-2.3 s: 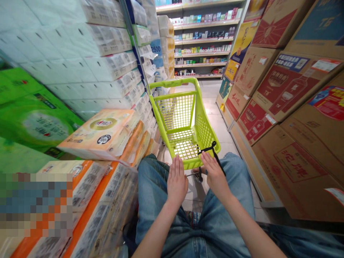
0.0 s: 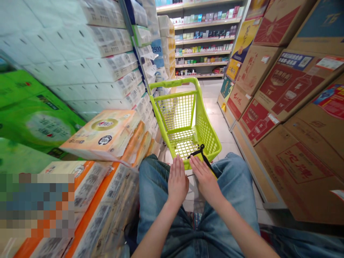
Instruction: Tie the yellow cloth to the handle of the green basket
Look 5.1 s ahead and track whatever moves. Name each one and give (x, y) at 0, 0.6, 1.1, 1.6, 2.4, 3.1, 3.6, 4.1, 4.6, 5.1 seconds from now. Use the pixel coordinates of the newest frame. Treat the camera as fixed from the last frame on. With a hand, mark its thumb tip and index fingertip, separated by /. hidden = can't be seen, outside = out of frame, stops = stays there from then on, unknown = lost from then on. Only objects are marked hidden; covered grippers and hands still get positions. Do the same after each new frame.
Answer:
yellow cloth with black ribbon: (201, 159) (196, 162) (222, 154) (196, 160) (192, 159) (197, 157) (218, 151) (195, 159) (196, 158) (221, 149)
right hand: (203, 174)/(191, 158) (190, 175)/(181, 158) (215, 169)/(210, 149) (194, 174)/(186, 160) (188, 171)/(185, 153) (193, 172)/(189, 154) (216, 166)/(208, 149) (198, 174)/(187, 158) (194, 173)/(188, 155) (221, 166)/(212, 148)

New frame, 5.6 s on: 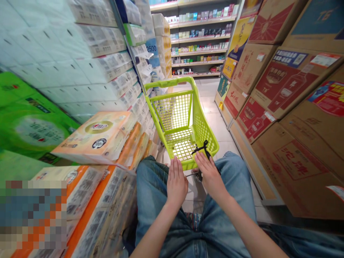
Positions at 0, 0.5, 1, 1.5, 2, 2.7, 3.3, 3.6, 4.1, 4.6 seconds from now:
yellow cloth with black ribbon: (204, 154) (189, 160) (216, 150) (208, 153) (191, 159) (189, 159) (200, 155) (194, 158) (193, 156) (218, 149)
right hand: (207, 171)/(195, 155) (183, 174)/(175, 158) (212, 165)/(205, 147) (210, 169)/(198, 153) (185, 175)/(177, 158) (184, 175)/(177, 157) (195, 171)/(189, 152) (197, 173)/(186, 156) (189, 172)/(182, 154) (214, 165)/(208, 146)

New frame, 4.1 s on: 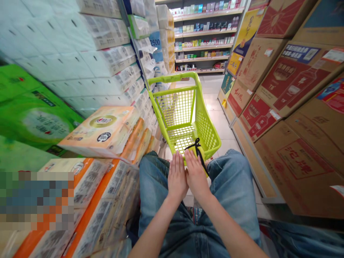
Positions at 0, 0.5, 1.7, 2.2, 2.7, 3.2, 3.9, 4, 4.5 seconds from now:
yellow cloth with black ribbon: (196, 153) (220, 147) (194, 155) (204, 152) (221, 144) (194, 155) (191, 155) (198, 154) (193, 155)
right hand: (191, 168)/(185, 151) (216, 162)/(211, 143) (193, 172)/(184, 156) (198, 166)/(191, 148) (220, 161)/(211, 143) (194, 172)/(182, 154) (189, 171)/(179, 154) (200, 169)/(189, 153) (189, 169)/(181, 152)

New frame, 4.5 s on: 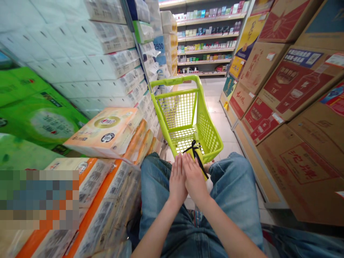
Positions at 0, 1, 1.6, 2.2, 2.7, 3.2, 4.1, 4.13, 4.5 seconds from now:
yellow cloth with black ribbon: (195, 156) (211, 151) (200, 156) (197, 157) (218, 152) (222, 149) (222, 148) (222, 148) (194, 157)
right hand: (191, 171)/(184, 153) (213, 168)/(204, 150) (200, 172)/(190, 154) (192, 174)/(183, 158) (211, 167)/(206, 148) (221, 167)/(213, 149) (220, 163)/(212, 146) (220, 163)/(213, 145) (195, 173)/(184, 157)

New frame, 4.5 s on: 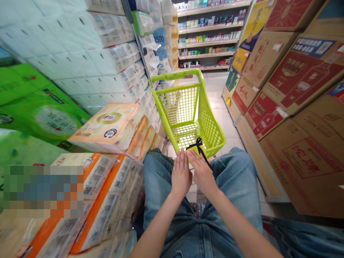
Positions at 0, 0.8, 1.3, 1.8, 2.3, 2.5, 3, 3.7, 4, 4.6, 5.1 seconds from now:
green plastic shopping basket cart: (187, 116) (188, 116) (188, 115) (189, 117) (190, 118) (192, 116) (200, 111) (217, 109) (222, 111) (207, 117) (200, 121)
yellow cloth with black ribbon: (196, 152) (208, 148) (197, 151) (224, 141) (226, 142) (227, 142) (200, 137) (195, 124) (192, 123) (183, 135) (181, 142)
left hand: (187, 169)/(186, 152) (187, 169)/(186, 151) (186, 168)/(187, 152) (187, 169)/(186, 152) (186, 171)/(189, 153) (184, 166)/(186, 149) (171, 134)/(165, 125) (175, 122)/(170, 112) (174, 119)/(173, 110) (160, 130)/(157, 121) (154, 139)/(149, 129)
right hand: (197, 168)/(186, 152) (212, 162)/(200, 147) (193, 164)/(184, 149) (225, 152)/(214, 140) (226, 154)/(215, 143) (223, 153)/(212, 141) (192, 146)/(186, 136) (195, 133)/(186, 125) (189, 130)/(181, 124) (176, 142)/(171, 137) (174, 152)/(168, 147)

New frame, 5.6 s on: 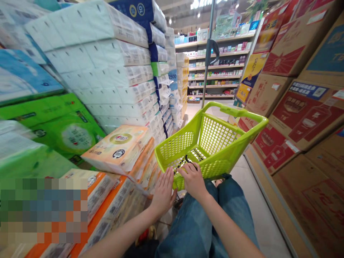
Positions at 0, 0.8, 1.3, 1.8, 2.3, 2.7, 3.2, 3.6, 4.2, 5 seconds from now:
green plastic shopping basket cart: (207, 146) (201, 145) stops
yellow cloth with black ribbon: (189, 166) (206, 156) (210, 154) (187, 165) (182, 170) (209, 157) (201, 159) (182, 170) (188, 167) (183, 171)
left hand: (174, 187)/(174, 171) (167, 192)/(173, 174) (170, 193)/(173, 174) (171, 193)/(173, 174) (171, 193)/(173, 174) (174, 195)/(173, 174) (174, 194)/(173, 174) (176, 195)/(172, 173) (172, 195)/(173, 175) (172, 195)/(173, 175)
right hand: (183, 176)/(176, 171) (204, 171)/(195, 154) (209, 169)/(198, 155) (192, 180)/(180, 167) (181, 186)/(171, 172) (206, 172)/(197, 156) (204, 175)/(191, 160) (182, 186)/(171, 171) (188, 183)/(178, 167) (182, 187)/(171, 172)

